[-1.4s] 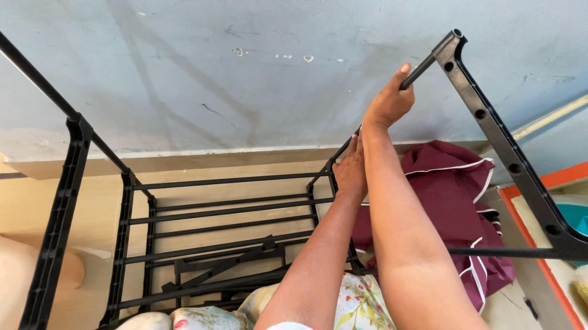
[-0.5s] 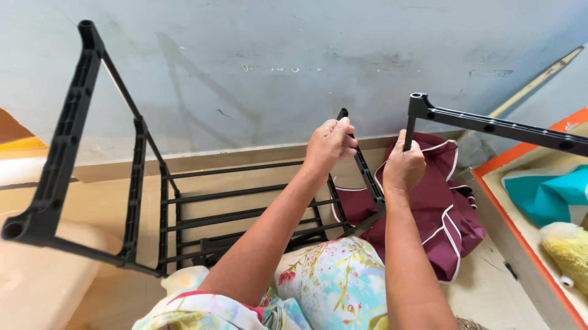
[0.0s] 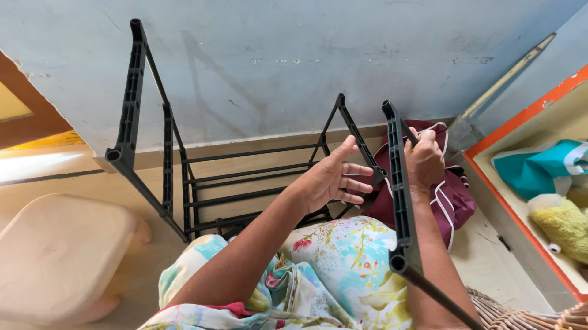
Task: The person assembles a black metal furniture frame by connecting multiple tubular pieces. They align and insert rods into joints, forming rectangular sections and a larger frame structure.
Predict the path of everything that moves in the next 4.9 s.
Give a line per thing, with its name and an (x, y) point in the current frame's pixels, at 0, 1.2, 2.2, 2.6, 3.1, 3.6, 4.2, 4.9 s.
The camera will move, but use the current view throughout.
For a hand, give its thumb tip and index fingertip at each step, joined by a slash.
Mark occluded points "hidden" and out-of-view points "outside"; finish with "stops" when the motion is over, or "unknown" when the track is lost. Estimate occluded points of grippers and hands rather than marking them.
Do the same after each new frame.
black plastic side bracket: (400, 183) (306, 155) (304, 134) (295, 135) (278, 129) (296, 182) hidden hidden
short black metal rod: (411, 136) (398, 141) (347, 212) (352, 224) (359, 147) (309, 164) hidden hidden
short black metal rod: (446, 303) (300, 252) (339, 219) (357, 232) (355, 147) (307, 164) hidden hidden
short black metal rod: (367, 194) (367, 194) (367, 194) (367, 194) (367, 194) (367, 194) (367, 194) (381, 186)
left hand: (348, 138)/(356, 148) (321, 139)/(328, 127) (305, 106)/(311, 97) (293, 104)/(307, 103) (268, 107)/(289, 103) (296, 185)/(301, 180) (282, 239)/(282, 236) (369, 220)/(368, 192)
right hand: (413, 129)/(424, 141) (379, 124)/(388, 143) (330, 224)/(345, 226) (351, 232)/(355, 221) (353, 158)/(356, 159) (293, 164)/(295, 164) (297, 256)/(294, 249) (375, 196)/(382, 191)

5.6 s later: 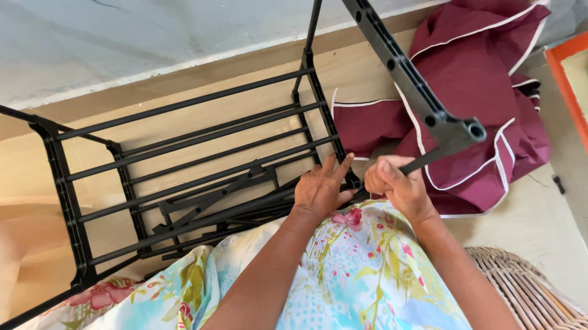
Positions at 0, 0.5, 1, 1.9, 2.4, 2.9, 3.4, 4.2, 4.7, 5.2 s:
black plastic side bracket: (395, 64) (388, 86) (406, 94) (408, 120) (343, 78) (347, 80) (474, 23) (120, 90) hidden hidden
short black metal rod: (313, 23) (313, 23) (330, 29) (340, 30) (263, 41) (283, 45) outside outside outside outside
short black metal rod: (404, 170) (387, 189) hidden hidden hidden (369, 190) (426, 167) outside (430, 326) outside
left hand: (354, 195)/(351, 155) (317, 159)/(318, 129) (322, 110)/(307, 74) (317, 102)/(305, 81) (330, 98)/(362, 98) (352, 116)/(373, 115) (336, 174)/(341, 156) (247, 149)/(114, 44) unknown
right hand: (381, 165)/(386, 188) (371, 236)/(384, 232) (315, 21)/(337, 22) (336, 10)/(327, 37) (286, 95)/(286, 83) (391, 194)/(376, 160) (411, 175)/(405, 165) (564, 268)/outside (487, 268)/outside unknown

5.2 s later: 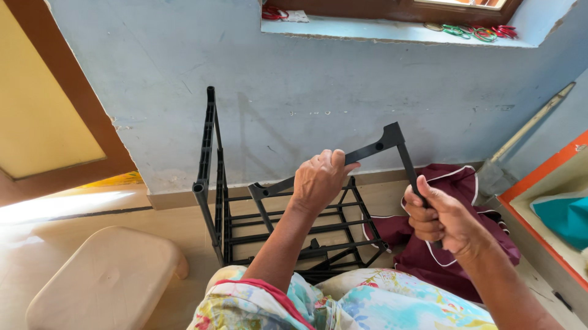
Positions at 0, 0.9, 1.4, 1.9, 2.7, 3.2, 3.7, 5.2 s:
black plastic side bracket: (326, 165) (337, 145) (320, 146) (320, 166) (313, 280) hidden hidden hidden
black plastic side bracket: hidden hidden hidden hidden (231, 170) (231, 170) (220, 166) (279, 152)
short black metal rod: (266, 218) (337, 231) (343, 225) (368, 231) hidden hidden hidden hidden
short black metal rod: (418, 191) (420, 145) (347, 225) (368, 231) hidden hidden hidden hidden
short black metal rod: (218, 126) (218, 126) (218, 126) (218, 126) (218, 126) (218, 126) (218, 126) (225, 136)
short black metal rod: hidden hidden hidden hidden (234, 222) (234, 222) (225, 236) (279, 241)
left hand: (353, 163)/(331, 163) (336, 171)/(327, 181) (321, 158)/(328, 166) (312, 181)/(313, 188) (305, 299)/(306, 289) (232, 277)/(234, 245) (252, 266)/(250, 234) (240, 180)/(221, 160)
right hand: (420, 178)/(418, 203) (400, 148)/(394, 150) (343, 229)/(343, 218) (365, 239)/(370, 233) (353, 292)/(350, 283) (270, 245)/(267, 234) (221, 234)/(234, 252) (212, 133)/(229, 150)

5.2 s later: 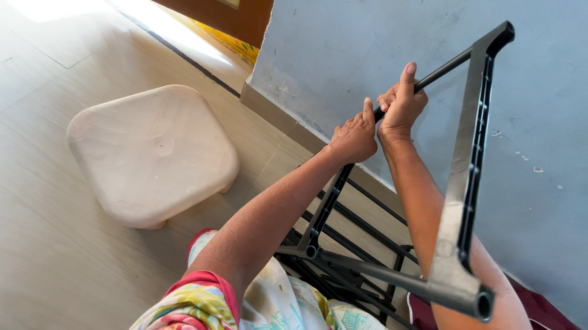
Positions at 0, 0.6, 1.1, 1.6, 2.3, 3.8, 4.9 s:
black plastic side bracket: (469, 165) (464, 162) (429, 159) (488, 251) (585, 316) (531, 222) (572, 277)
short black metal rod: (424, 82) (424, 78) (511, 158) outside outside outside outside
short black metal rod: (377, 270) (376, 288) (360, 267) outside outside outside outside
left hand: (368, 141)/(367, 97) (368, 137)/(363, 103) (404, 125)/(389, 110) (486, 279)/(450, 269) (552, 318)/(501, 296) (511, 237)/(498, 240) (546, 296)/(523, 281)
right hand: (415, 62)/(403, 101) (421, 52)/(400, 87) (505, 151)/(494, 172) outside outside outside outside

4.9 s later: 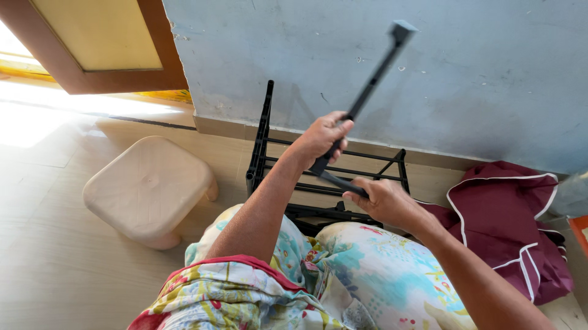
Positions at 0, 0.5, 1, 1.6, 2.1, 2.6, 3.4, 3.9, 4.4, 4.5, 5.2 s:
black plastic side bracket: (358, 103) (335, 158) (311, 217) hidden hidden hidden hidden hidden hidden hidden hidden
black plastic side bracket: (261, 131) (261, 131) (261, 131) (261, 131) (272, 123) (273, 128) (273, 122) (285, 136) (290, 130) (303, 127) (304, 112)
short black metal rod: (360, 191) (389, 164) hidden hidden hidden hidden hidden hidden hidden hidden hidden
short black metal rod: (356, 189) (391, 160) hidden hidden hidden hidden hidden hidden hidden hidden hidden
short black metal rod: hidden hidden (274, 106) (274, 106) (274, 106) (274, 106) (274, 106) (270, 108) (269, 103) (268, 101) (272, 77)
short black metal rod: hidden hidden (267, 183) (267, 183) (264, 179) (263, 191) (262, 188) (273, 209) (281, 207) (308, 194) (305, 189)
left hand: (353, 121)/(356, 123) (321, 167)/(318, 169) (300, 226)/(303, 219) (246, 212)/(244, 213) (279, 198)/(278, 184) (277, 201)/(275, 188) (256, 175)/(254, 155) (277, 147)/(267, 130) (269, 147)/(266, 126) (268, 148)/(265, 126) (264, 150)/(264, 130)
right hand: (348, 197)/(358, 200) (387, 170)/(391, 157) (351, 236)/(348, 230) (310, 196)/(308, 188) (259, 180)/(262, 189) (251, 190)/(259, 200) (271, 165)/(273, 155) (267, 105)/(277, 112) (261, 91)/(271, 109) (258, 93)/(271, 109) (261, 70)/(272, 88)

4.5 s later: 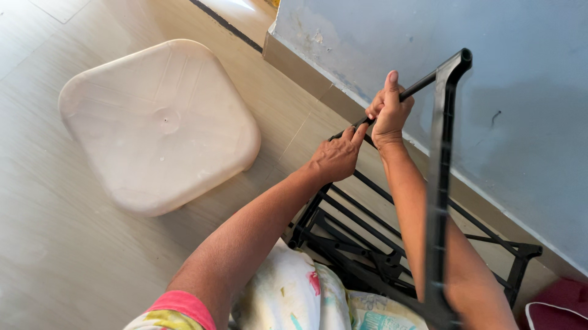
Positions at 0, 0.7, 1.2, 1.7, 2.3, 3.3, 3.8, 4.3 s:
black plastic side bracket: (441, 183) (467, 166) (401, 154) (510, 272) outside outside outside outside
short black metal rod: (402, 95) (448, 63) (492, 155) outside outside outside outside outside
short black metal rod: (386, 291) (393, 295) (323, 243) outside outside outside outside outside
left hand: (347, 154)/(361, 120) (339, 153)/(354, 122) (411, 129)/(411, 162) (496, 253)/(454, 240) outside outside outside/(559, 244) outside/(574, 227)
right hand: (396, 71)/(393, 107) (441, 38)/(428, 79) (483, 151)/(473, 173) outside outside outside outside outside

